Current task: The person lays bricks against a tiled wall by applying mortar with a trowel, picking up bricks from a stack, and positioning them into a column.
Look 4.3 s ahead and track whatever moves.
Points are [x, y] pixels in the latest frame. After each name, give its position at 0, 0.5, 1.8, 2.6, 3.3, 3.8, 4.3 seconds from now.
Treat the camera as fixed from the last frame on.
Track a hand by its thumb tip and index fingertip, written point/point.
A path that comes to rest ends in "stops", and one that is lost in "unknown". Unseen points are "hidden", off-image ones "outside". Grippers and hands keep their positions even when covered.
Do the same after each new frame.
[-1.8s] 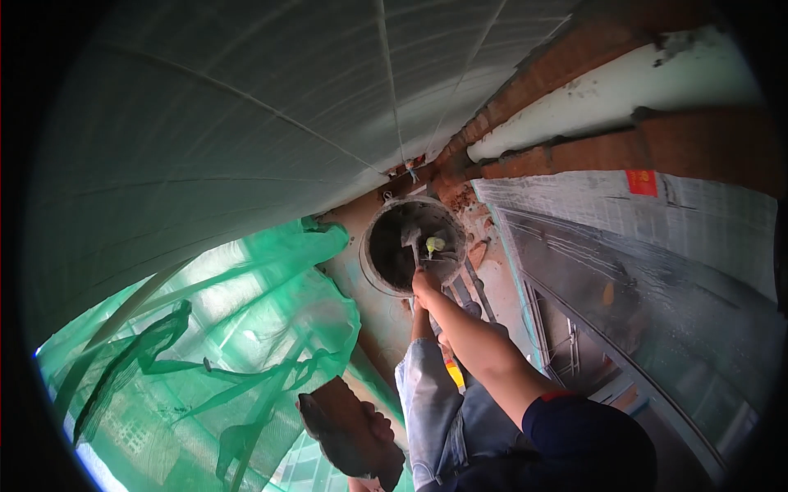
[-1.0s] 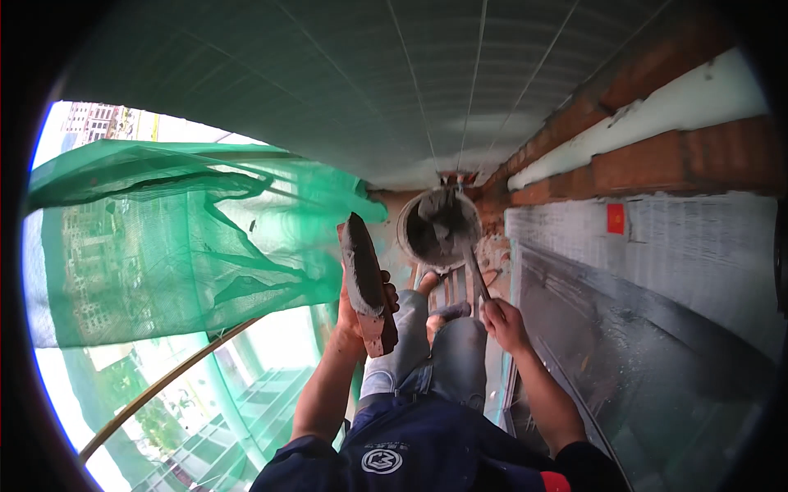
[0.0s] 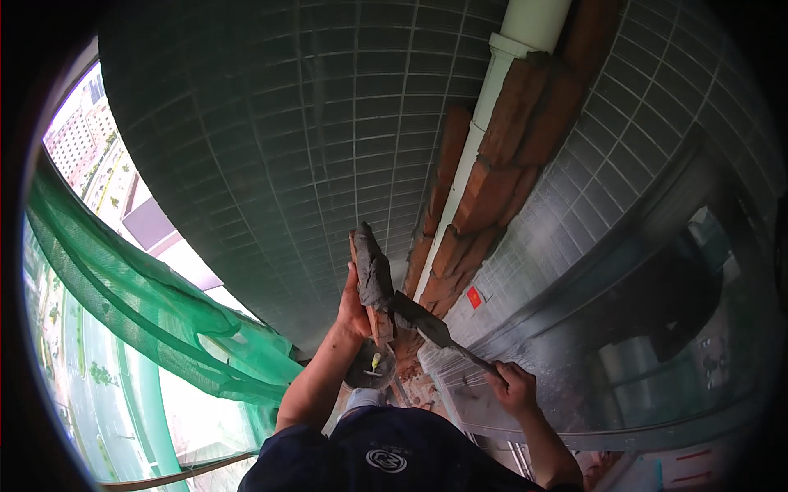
red clay brick: [372, 283] [374, 247] [397, 225] [432, 51] outside [548, 10] [550, 10]
long metal brick trowel: [446, 339] [456, 308] [419, 285] [516, 328] [512, 390] [500, 369] [484, 346]
left hand: [349, 264]/[383, 269] [341, 245]/[375, 230] [351, 240]/[383, 223] [410, 48]/[393, 31] outside outside [563, 2]/outside
right hand: [490, 374]/[494, 367] [499, 368]/[508, 353] [467, 353]/[470, 328] [501, 412]/[491, 404] [494, 439]/[485, 430] [487, 417]/[476, 415] [480, 392]/[470, 389]

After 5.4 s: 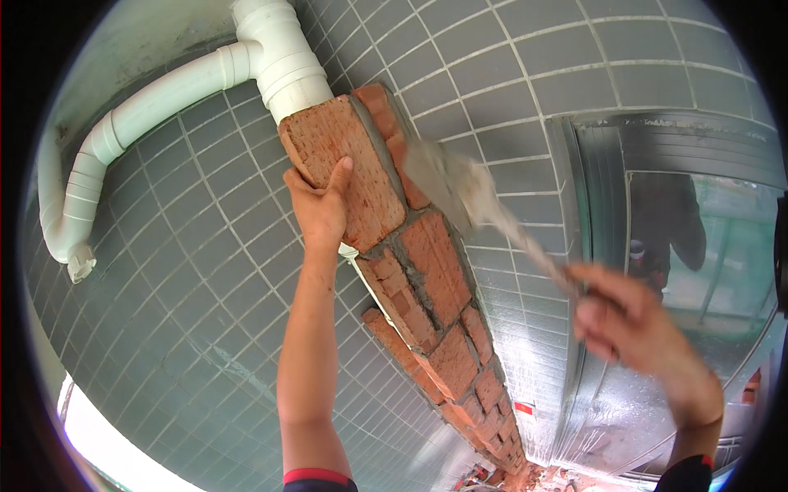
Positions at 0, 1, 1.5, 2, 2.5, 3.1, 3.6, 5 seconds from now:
red clay brick: [342, 170] [349, 163] [348, 161] [351, 161] [351, 162] [350, 161] [350, 164] [364, 220]
long metal brick trowel: [495, 212] [382, 41] [451, 117] [463, 165] [478, 262] [463, 291] [524, 383] [511, 476]
left hand: [347, 157]/[317, 165] [353, 150]/[321, 161] [352, 148]/[321, 160] [354, 148]/[323, 160] [352, 146]/[320, 156] [352, 145]/[319, 153] [355, 149]/[323, 160] outside
right hand: [586, 308]/[568, 275] [448, 28]/[428, 25] [520, 159]/[512, 141] [544, 210]/[531, 186] [542, 323]/[535, 296] [535, 379]/[525, 334] [555, 453]/[555, 435] outside

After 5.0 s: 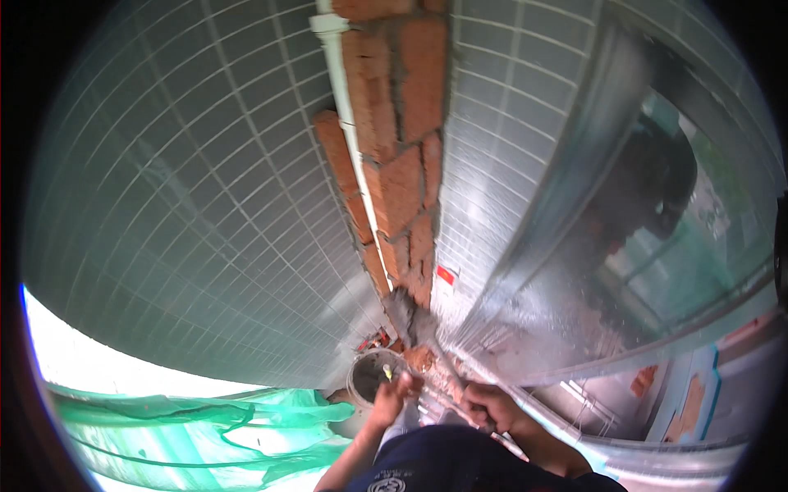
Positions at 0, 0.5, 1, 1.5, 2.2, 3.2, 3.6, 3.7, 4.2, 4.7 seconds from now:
long metal brick trowel: [431, 341] [381, 404] [380, 432] [391, 427] [384, 410] [384, 401] [387, 429] [397, 440] [395, 450] [380, 467]
trowel with yellow-green handle: [387, 371] [387, 371] [387, 371] [402, 382] [414, 400] [415, 400] [395, 369] [391, 365] [381, 379] [403, 386]
left hand: [404, 374]/[418, 380] [395, 409]/[404, 404] [397, 449]/[400, 451] [405, 437]/[408, 446] [394, 411]/[391, 416] [390, 420]/[386, 416] [393, 452]/[398, 448] [409, 461]/[411, 458] [405, 468]/[405, 462] [398, 464]/[399, 466]
right hand: [469, 390]/[465, 401] [413, 422]/[414, 429] [419, 382]/[426, 383] [402, 390]/[408, 393] [429, 411]/[427, 402] [431, 412]/[431, 402] [405, 383]/[412, 379] [400, 379]/[404, 377] [398, 388]/[401, 385] [423, 403]/[430, 404]

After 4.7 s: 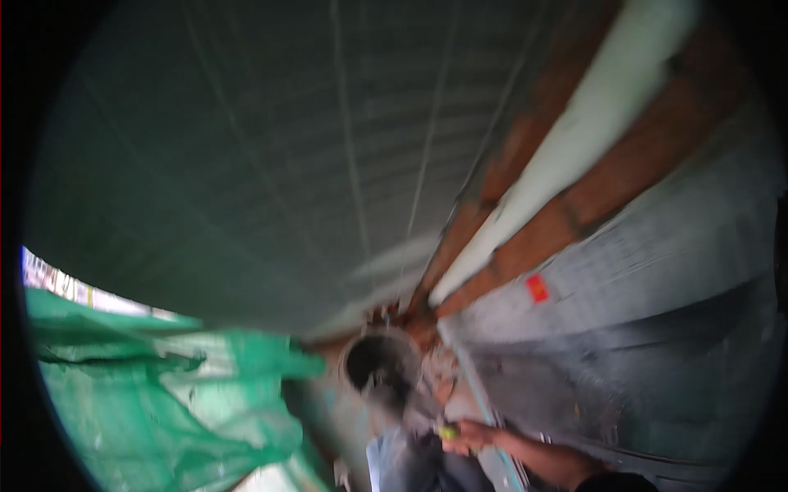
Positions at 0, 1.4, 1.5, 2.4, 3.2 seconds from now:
long metal brick trowel: [342, 476] [309, 220] [304, 225] [316, 263] [286, 268]
left hand: [367, 480]/[365, 482] [331, 338]/[339, 349] [334, 342]/[339, 349] [348, 360]/[352, 360] [341, 364]/[342, 376]

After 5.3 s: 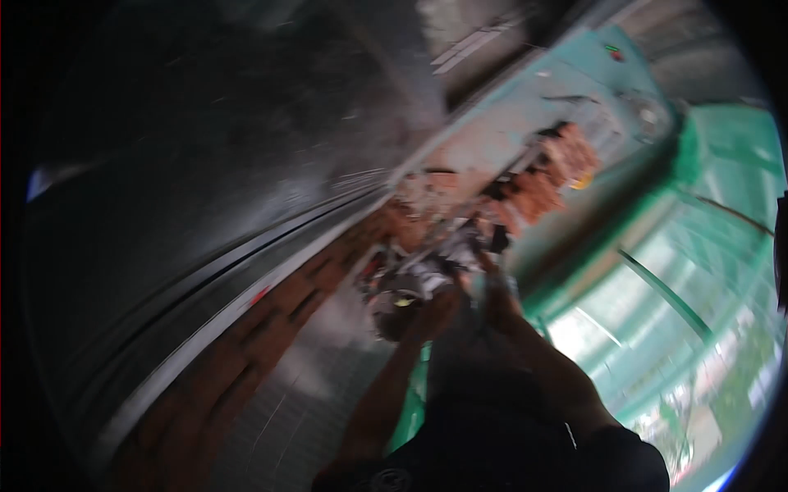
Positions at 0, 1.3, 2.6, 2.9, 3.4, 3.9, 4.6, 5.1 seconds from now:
red clay brick: hidden [503, 243] [446, 383] [485, 368] [543, 344] [486, 372] [381, 449] [351, 470]
long metal brick trowel: hidden [538, 300] [435, 296] [406, 302] [408, 307] [400, 320] [334, 407] [306, 445]
left hand: [460, 301]/[463, 305] [497, 241]/[501, 233] [450, 394]/[438, 384] [486, 372]/[486, 369] [551, 351]/[545, 354] [495, 376]/[486, 373] [376, 459]/[361, 446] [345, 478]/[335, 467]
right hand: [493, 304]/[488, 309] [514, 330]/[507, 334] [455, 294]/[466, 288] [417, 298]/[423, 295] [409, 298]/[410, 295] [393, 305]/[398, 292] [350, 394]/[348, 386] [303, 419]/[288, 416]

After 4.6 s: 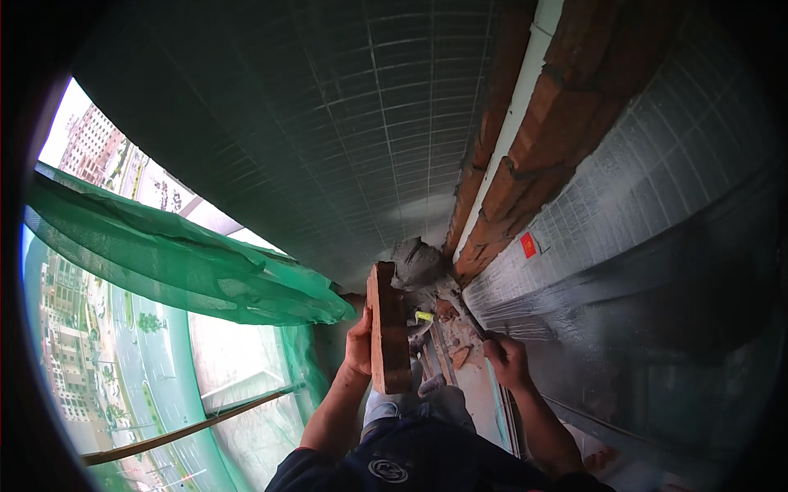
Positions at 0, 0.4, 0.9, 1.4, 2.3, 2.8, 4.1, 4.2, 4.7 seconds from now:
red clay brick: [388, 327] [392, 299] [391, 258] [390, 241] [348, 279] [348, 321] [404, 340] [399, 354] [420, 339]
long metal brick trowel: [451, 295] [460, 273] [497, 257] [454, 275] [424, 268] [457, 265] [466, 240] [481, 294] [472, 246]
left hand: [362, 307]/[395, 303] [370, 274]/[406, 282] [364, 231]/[403, 242] [356, 214]/[394, 212] [352, 263]/[382, 268] [335, 289]/[373, 301] [399, 306]/[423, 314] [404, 298]/[428, 305] [407, 303]/[432, 313]
right hand: [486, 343]/[484, 336] [525, 329]/[532, 315] [548, 334]/[555, 326] [505, 343]/[512, 331] [478, 341]/[485, 330] [558, 319]/[545, 298] [607, 253]/[602, 235] [616, 290]/[605, 263] [579, 260]/[570, 237]

